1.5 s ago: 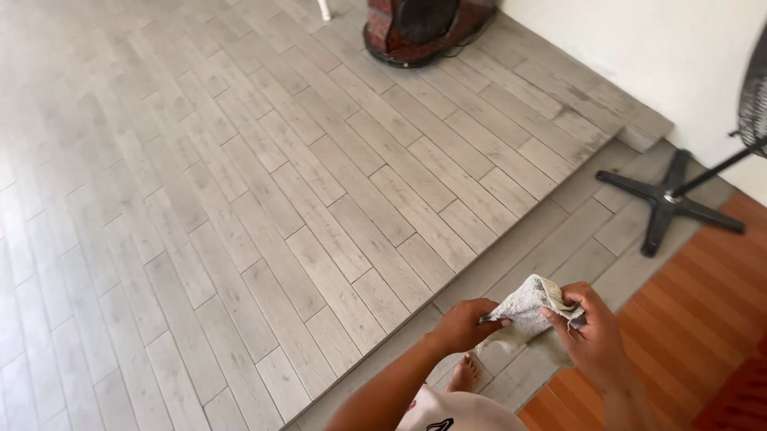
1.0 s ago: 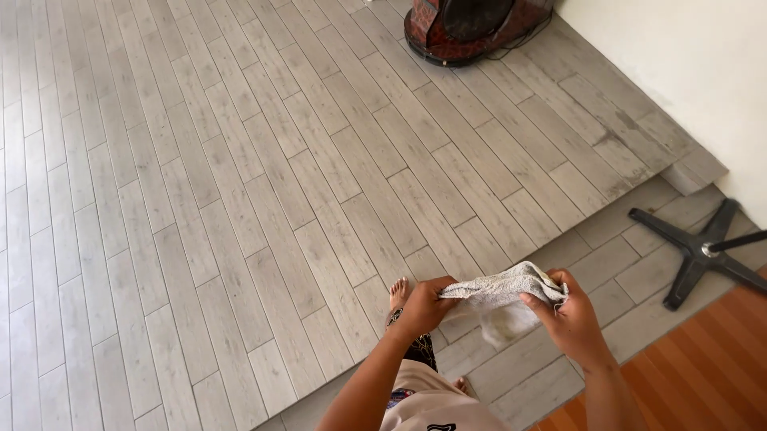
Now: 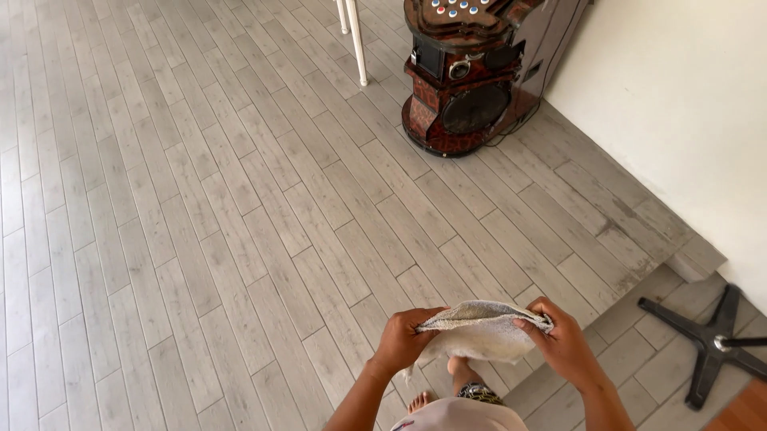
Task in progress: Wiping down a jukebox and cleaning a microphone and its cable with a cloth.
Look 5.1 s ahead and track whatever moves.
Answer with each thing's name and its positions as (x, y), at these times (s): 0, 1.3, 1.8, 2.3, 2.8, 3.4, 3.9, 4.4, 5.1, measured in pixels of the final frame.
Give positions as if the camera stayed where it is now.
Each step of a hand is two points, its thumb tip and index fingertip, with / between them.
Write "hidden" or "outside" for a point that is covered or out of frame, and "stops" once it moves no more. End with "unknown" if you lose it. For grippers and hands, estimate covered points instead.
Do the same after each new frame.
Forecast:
beige cleaning cloth: (479, 329) (491, 97) (504, 39) (501, 27) (503, 6) outside outside (491, 0) (485, 4)
left hand: (439, 329)/(449, 311) (469, 94)/(473, 94) (501, 44)/(500, 54) (499, 35)/(486, 42) (434, 15)/(439, 21) outside/(439, 6) (464, 8)/(464, 12) (472, 5)/(461, 6) (471, 4)/(462, 3)
right hand: (517, 320)/(526, 327) (514, 100)/(523, 103) (529, 37)/(513, 35) (524, 16)/(502, 42) outside outside outside outside/(502, 1) (494, 3)/(500, 9)

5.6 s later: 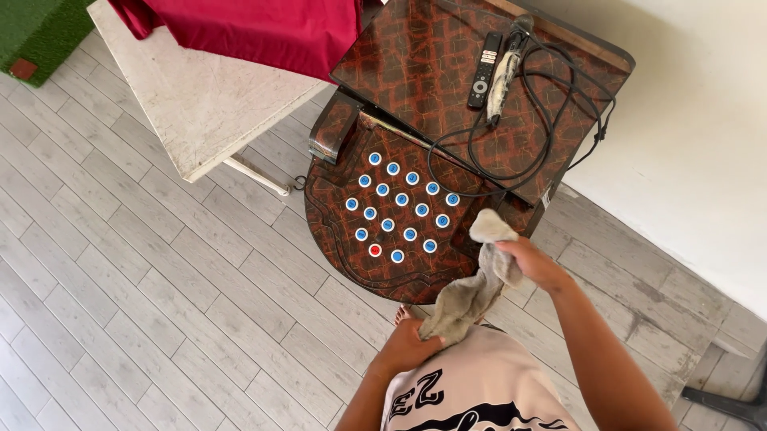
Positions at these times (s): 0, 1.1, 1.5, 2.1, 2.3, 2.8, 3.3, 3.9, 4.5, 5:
beige cleaning cloth: (477, 290) (479, 297) (478, 296) (458, 295) (461, 292) (461, 295) (464, 292) (461, 295) (466, 292) (459, 302)
left hand: (444, 340)/(426, 349) (380, 344)/(392, 334) (397, 317)/(410, 324) (422, 309)/(397, 313) (423, 311)/(397, 313) (428, 313)/(418, 313) (426, 313)/(404, 314) (421, 322)/(407, 324) (421, 321)/(414, 323) (408, 325)/(396, 320)
right hand: (496, 245)/(505, 267) (620, 248)/(596, 247) (591, 241)/(577, 250) (495, 249)/(498, 235) (498, 237)/(501, 225) (496, 256)/(496, 245) (497, 216)/(506, 211) (483, 235)/(497, 222) (498, 238)/(499, 232) (555, 249)/(535, 269)

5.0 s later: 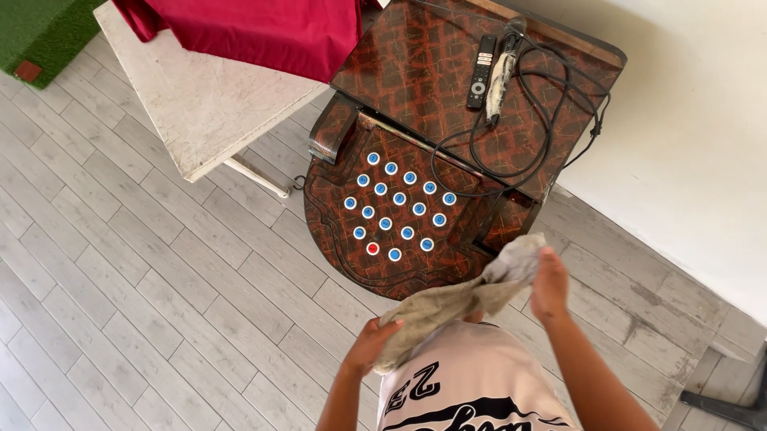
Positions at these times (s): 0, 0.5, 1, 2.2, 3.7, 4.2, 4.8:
beige cleaning cloth: (455, 299) (445, 278) (389, 228) (402, 230) stops
taped microphone with black cable: (502, 73) (502, 73) (502, 73) (517, 59) outside outside outside
left hand: (404, 321)/(393, 317) (368, 307)/(363, 297) (382, 248)/(358, 225) (428, 273)/(427, 267) (616, 222)/(605, 165) (618, 205)/(589, 213) (593, 189)/(612, 205)
right hand: (550, 247)/(530, 267) (513, 237)/(507, 230) (432, 252)/(443, 249) (512, 62)/(531, 88) outside unknown

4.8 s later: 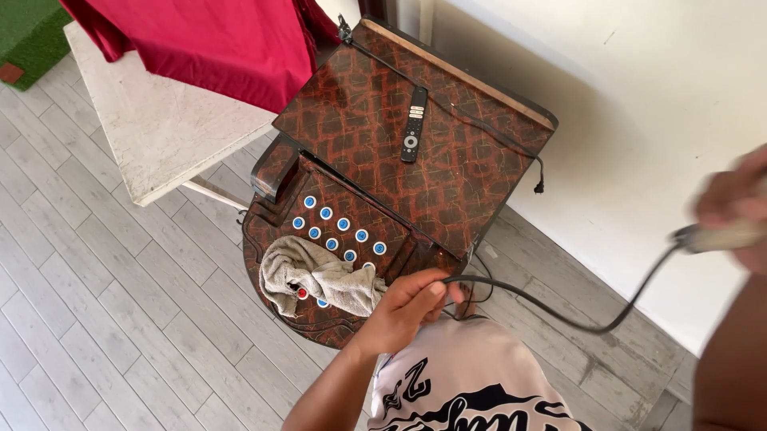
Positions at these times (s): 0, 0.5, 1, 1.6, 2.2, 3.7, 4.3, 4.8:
taped microphone with black cable: (731, 233) (541, 305) outside outside outside (723, 319) (508, 390) outside
left hand: (441, 284)/(462, 299) (488, 308)/(470, 289) (465, 354)/(433, 358) outside/(505, 412) (554, 356)/(540, 326) (583, 345)/(571, 331) (547, 375)/(524, 351) (443, 407)/(434, 383)
right hand: (723, 207)/(719, 177) (529, 338)/(511, 314) outside (682, 336)/(679, 310) (610, 402)/(599, 378) (639, 325)/(629, 280) (656, 375)/(653, 389) outside

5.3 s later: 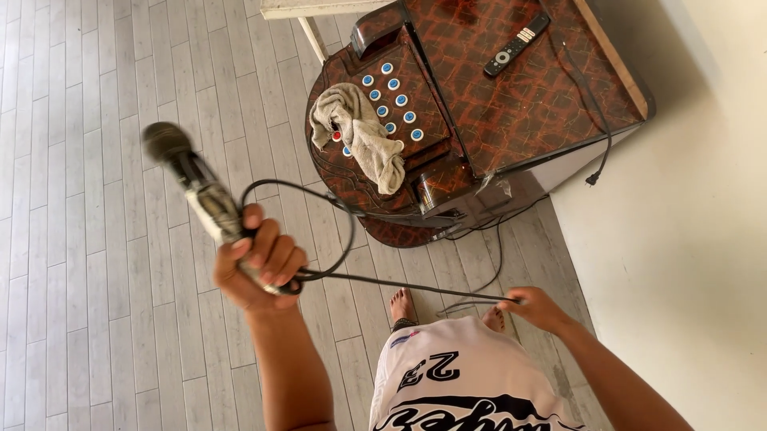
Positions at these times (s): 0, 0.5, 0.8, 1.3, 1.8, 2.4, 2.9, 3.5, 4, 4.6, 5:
taped microphone with black cable: (213, 206) (360, 234) (408, 232) (270, 236) (242, 258) (362, 267) (129, 311) (386, 266) (237, 269) (228, 304) (365, 278)
left hand: (247, 244)/(249, 226) (392, 272)/(389, 263) (434, 253)/(441, 256) (291, 255)/(297, 257) (276, 282)/(286, 273) (378, 272)/(388, 283) (147, 314)/(169, 311) (408, 286)/(416, 281) (267, 297)/(271, 296) (287, 322)/(284, 306) (389, 300)/(405, 290)
right hand: (500, 301)/(512, 313) (506, 245)/(493, 238) (437, 272)/(432, 268) (472, 304)/(482, 310) (517, 276)/(520, 286) (434, 307)/(436, 308) (509, 302)/(533, 312) (426, 292)/(417, 290) (464, 308)/(472, 310) (491, 262)/(487, 276) (405, 309)/(408, 308)

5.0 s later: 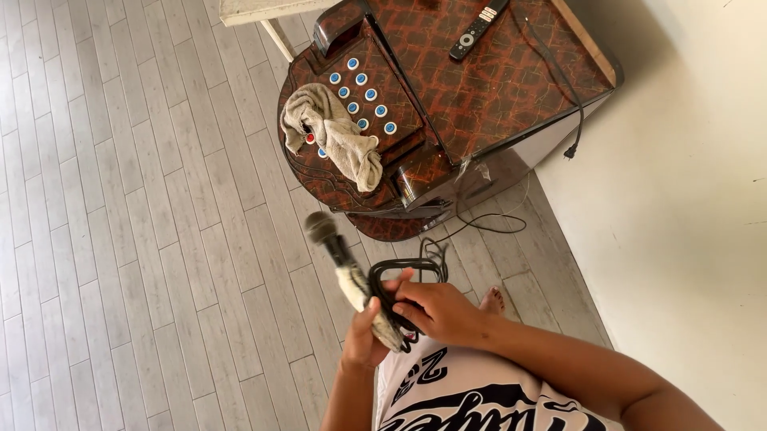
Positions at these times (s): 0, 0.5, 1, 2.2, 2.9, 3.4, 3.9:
taped microphone with black cable: (352, 281) (129, 374) (260, 324) (421, 73) (548, 16) outside outside
left hand: (378, 301)/(393, 288) (145, 382)/(160, 362) (347, 336)/(348, 322) (501, 63)/(484, 63) outside outside outside
right hand: (396, 308)/(400, 306) (512, 282)/(512, 283) (624, 230)/(621, 224) outside outside outside outside

